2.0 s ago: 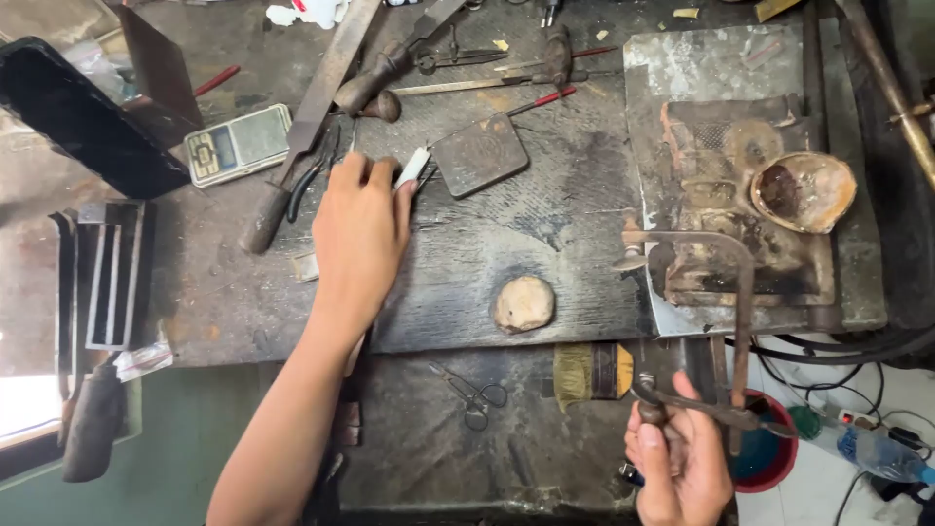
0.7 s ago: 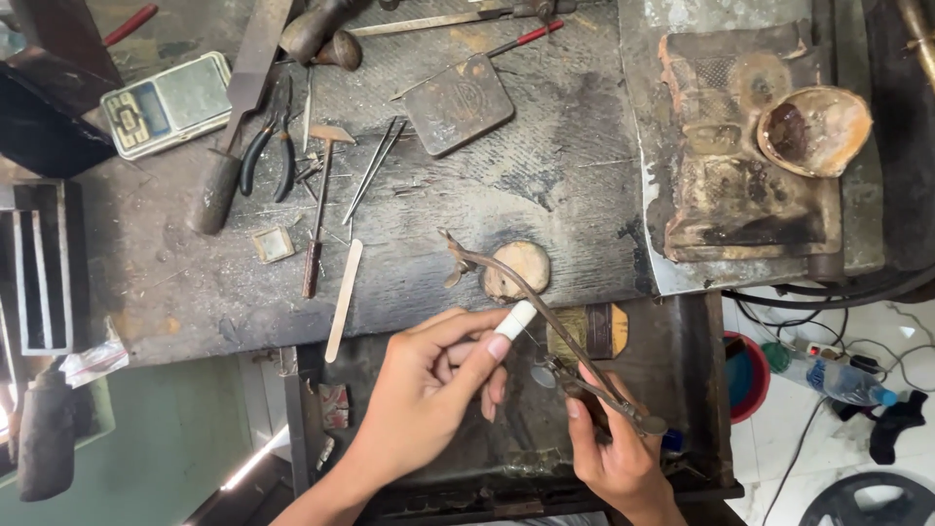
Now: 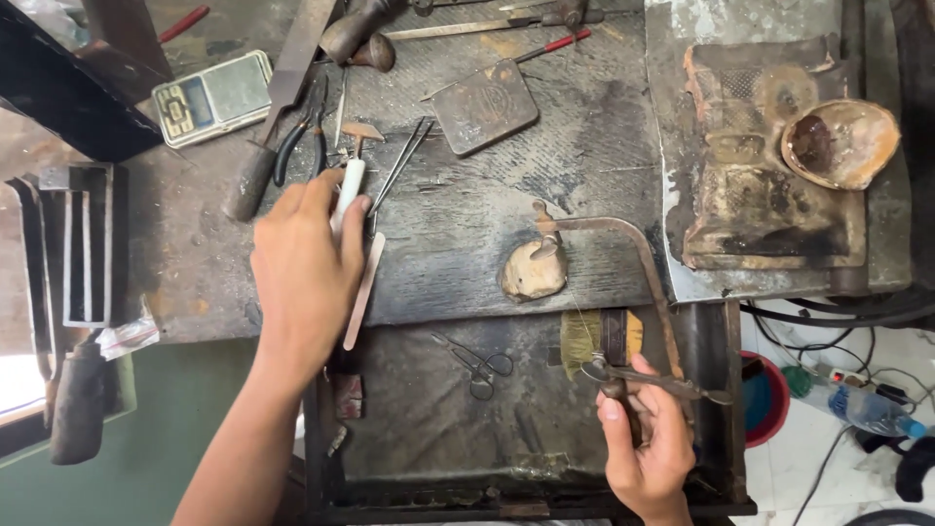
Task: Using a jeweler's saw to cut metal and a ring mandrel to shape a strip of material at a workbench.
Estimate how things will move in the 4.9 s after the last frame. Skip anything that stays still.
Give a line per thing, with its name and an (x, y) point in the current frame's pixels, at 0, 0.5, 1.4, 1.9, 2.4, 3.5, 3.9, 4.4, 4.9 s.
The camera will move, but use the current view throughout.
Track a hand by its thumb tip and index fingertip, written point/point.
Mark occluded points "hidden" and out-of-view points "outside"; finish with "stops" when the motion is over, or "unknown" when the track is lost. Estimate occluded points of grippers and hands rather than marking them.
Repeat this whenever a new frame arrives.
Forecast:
jeweler's saw: (621, 310) (622, 302) (635, 294) (638, 290) (645, 290) (644, 292) (647, 291) (706, 285) (723, 288)
white wax stick: (346, 202) (368, 215) (368, 215) (352, 185) (346, 207) stops
flat metal strip with rounded ends: (364, 291) (364, 291) (399, 297) stops
small hammer: (358, 153) (358, 153) (358, 153) (341, 190) (335, 196) stops
left hand: (356, 199)/(340, 174) (296, 247)/(281, 227) (385, 322)/(386, 306) (376, 231)/(359, 200) (366, 288)/(380, 205) (506, 278)/(518, 271) (517, 293)/(524, 278) (529, 453)/(529, 413) outside/(524, 495)
right hand: (613, 406)/(635, 362) (615, 402)/(639, 359) (616, 403)/(644, 354) (616, 399)/(647, 351) (622, 401)/(651, 353) (624, 403)/(656, 357) (621, 401)/(653, 354) (648, 400)/(687, 352) (658, 407)/(699, 357)

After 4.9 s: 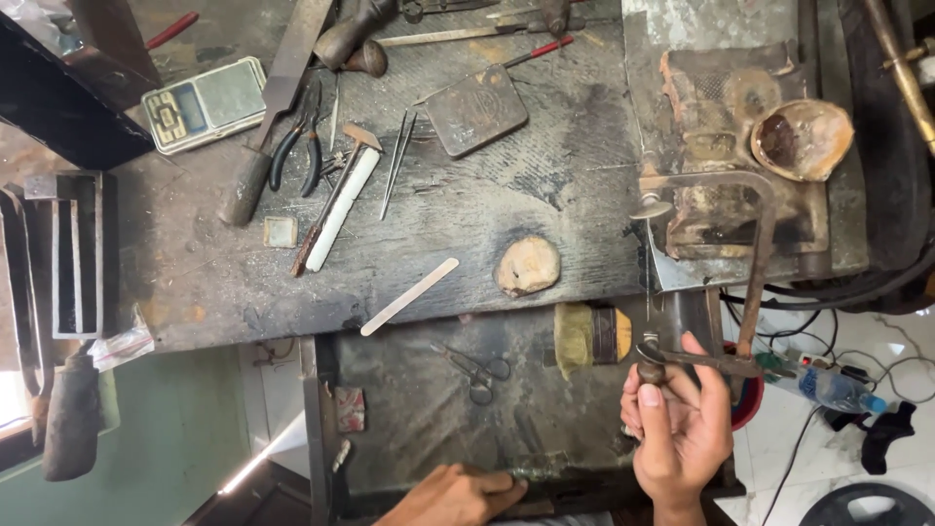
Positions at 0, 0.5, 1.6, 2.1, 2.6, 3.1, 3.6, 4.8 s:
jeweler's saw: (704, 275) (664, 263) (533, 342) (594, 302) (571, 290) (523, 275) (515, 277) (524, 322)
white wax stick: (342, 209) (342, 209) (480, 358) (342, 263) stops
flat metal strip with rounded ends: (409, 297) (409, 297) (409, 297) (409, 297) (492, 279) (489, 271) (485, 272) (494, 277)
left hand: (501, 516)/(523, 484) (480, 431)/(469, 432) (471, 364)/(460, 377) (434, 294)/(408, 257) (505, 277)/(513, 259) (514, 277)/(510, 275) (508, 278)/(507, 279) (502, 278)/(500, 291)
right hand: (649, 388)/(685, 340) (624, 374)/(658, 326) (551, 417)/(567, 382) (593, 399)/(616, 357) (578, 393)/(591, 355) (552, 352)/(554, 327) (550, 347)/(548, 317) (562, 380)/(560, 350)

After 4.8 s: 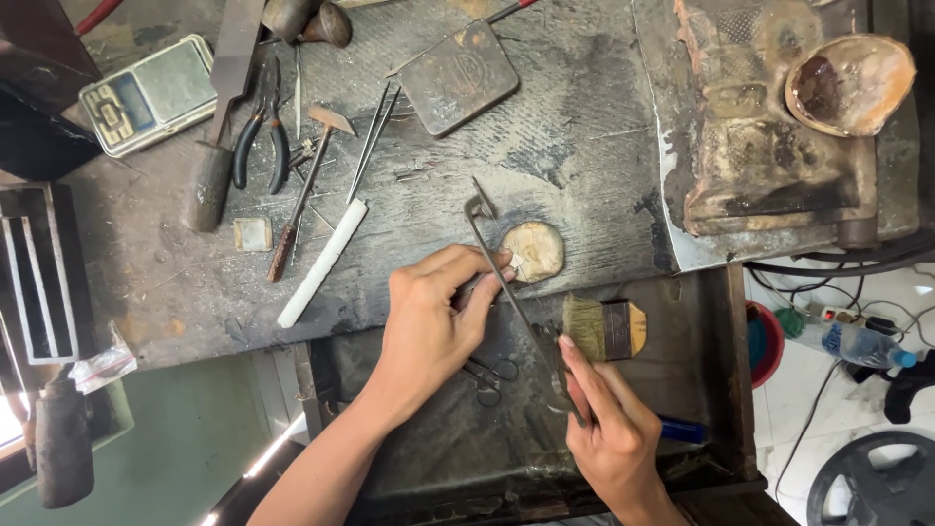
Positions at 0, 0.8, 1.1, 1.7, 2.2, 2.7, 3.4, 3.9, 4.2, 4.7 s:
jeweler's saw: (526, 314) (650, 290) (632, 258) (523, 273) (519, 274) (531, 289) (524, 270) (543, 307) (540, 308) (536, 301)
flat metal strip with rounded ends: (479, 289) (496, 331) (469, 291) stops
left hand: (497, 271)/(496, 285) (483, 308)/(480, 261) (492, 276)/(495, 262) (509, 272)/(500, 271) stops
right hand: (570, 374)/(566, 343) (627, 385)/(637, 353) (618, 391)/(647, 343) (559, 362)/(562, 330) (558, 365)/(562, 334) (570, 391)/(567, 357) (554, 364)/(557, 337) (577, 399)/(575, 372) (579, 402)/(576, 366) (575, 394)/(574, 360)

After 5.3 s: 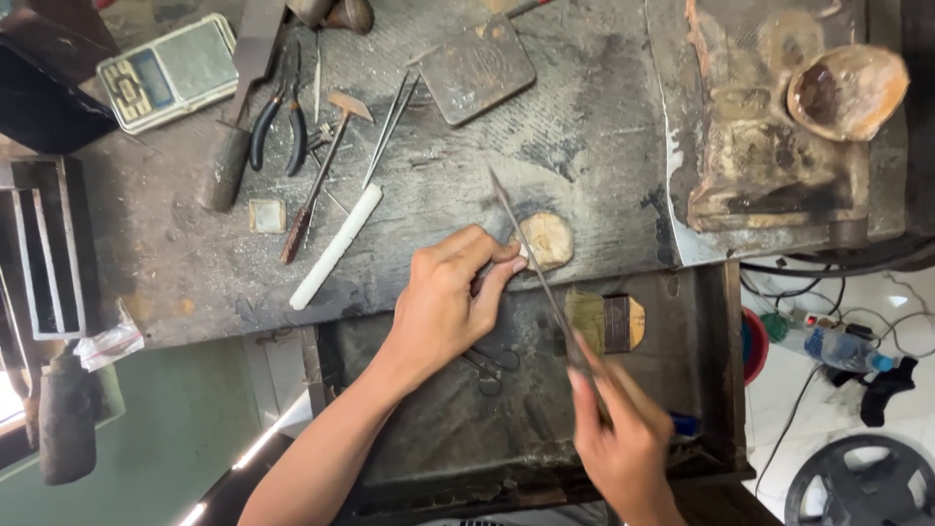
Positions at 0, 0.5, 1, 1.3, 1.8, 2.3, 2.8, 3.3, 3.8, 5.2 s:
jeweler's saw: (542, 285) (558, 310) (541, 276) (556, 302) (532, 264) (542, 288) (562, 311) (535, 262) (541, 281) (524, 263)
right hand: (571, 377)/(572, 340) (590, 403)/(587, 372) (567, 363)/(568, 330) (593, 392)/(587, 383) (565, 351)/(565, 314) (576, 380)/(576, 334) (591, 400)/(589, 377) (563, 352)/(560, 322) (568, 363)/(570, 327) (562, 356)/(562, 308)

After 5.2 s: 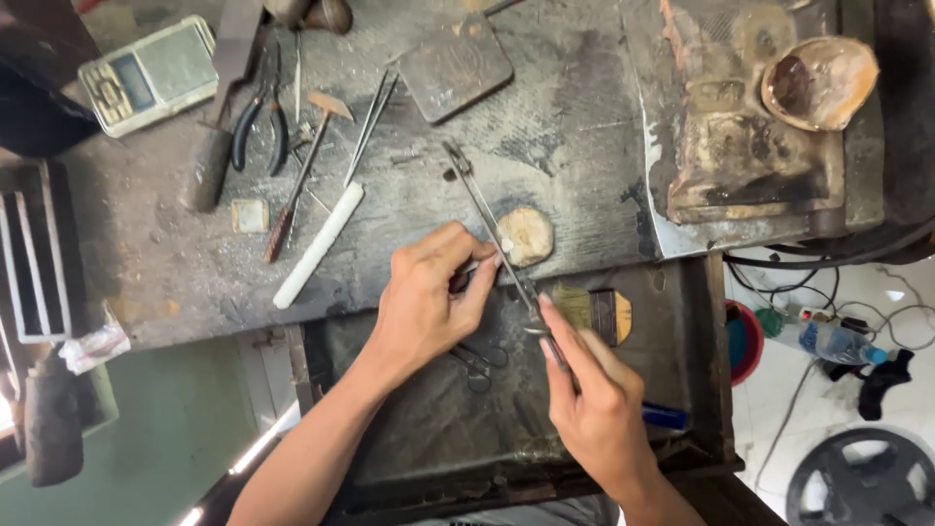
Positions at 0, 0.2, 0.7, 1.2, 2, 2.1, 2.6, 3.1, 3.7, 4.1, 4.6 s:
jeweler's saw: (504, 259) (537, 312) (506, 256) (529, 290) (541, 307) (529, 284) (524, 273) (549, 318) (528, 285) (533, 297) (541, 309)
right hand: (544, 350)/(542, 302) (582, 406)/(575, 358) (546, 349)/(543, 303) (564, 383)/(562, 338) (574, 398)/(572, 357) (562, 372)/(558, 331) (555, 364)/(554, 322) (584, 411)/(580, 370) (560, 375)/(557, 326) (569, 389)/(566, 344) (578, 399)/(577, 355)

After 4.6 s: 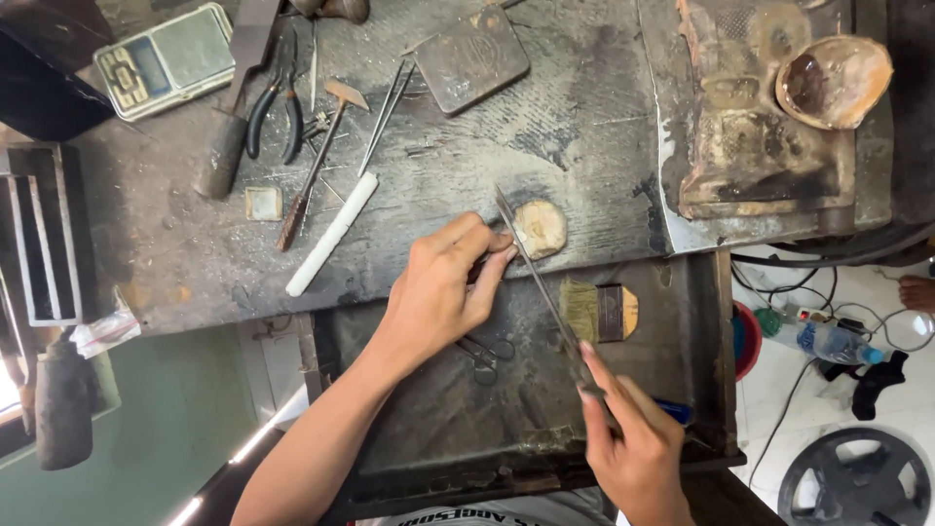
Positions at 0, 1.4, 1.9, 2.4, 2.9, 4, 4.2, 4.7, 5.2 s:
jeweler's saw: (549, 302) (537, 275) (549, 292) (526, 261) (539, 286) (539, 293) (527, 265) (535, 279) (542, 285)
right hand: (584, 392)/(585, 349) (572, 364)/(568, 318) (585, 386)/(580, 348) (561, 343)/(560, 303) (570, 366)/(571, 328) (577, 379)/(570, 331) (559, 346)/(557, 301) (572, 370)/(567, 321) (578, 375)/(572, 335)

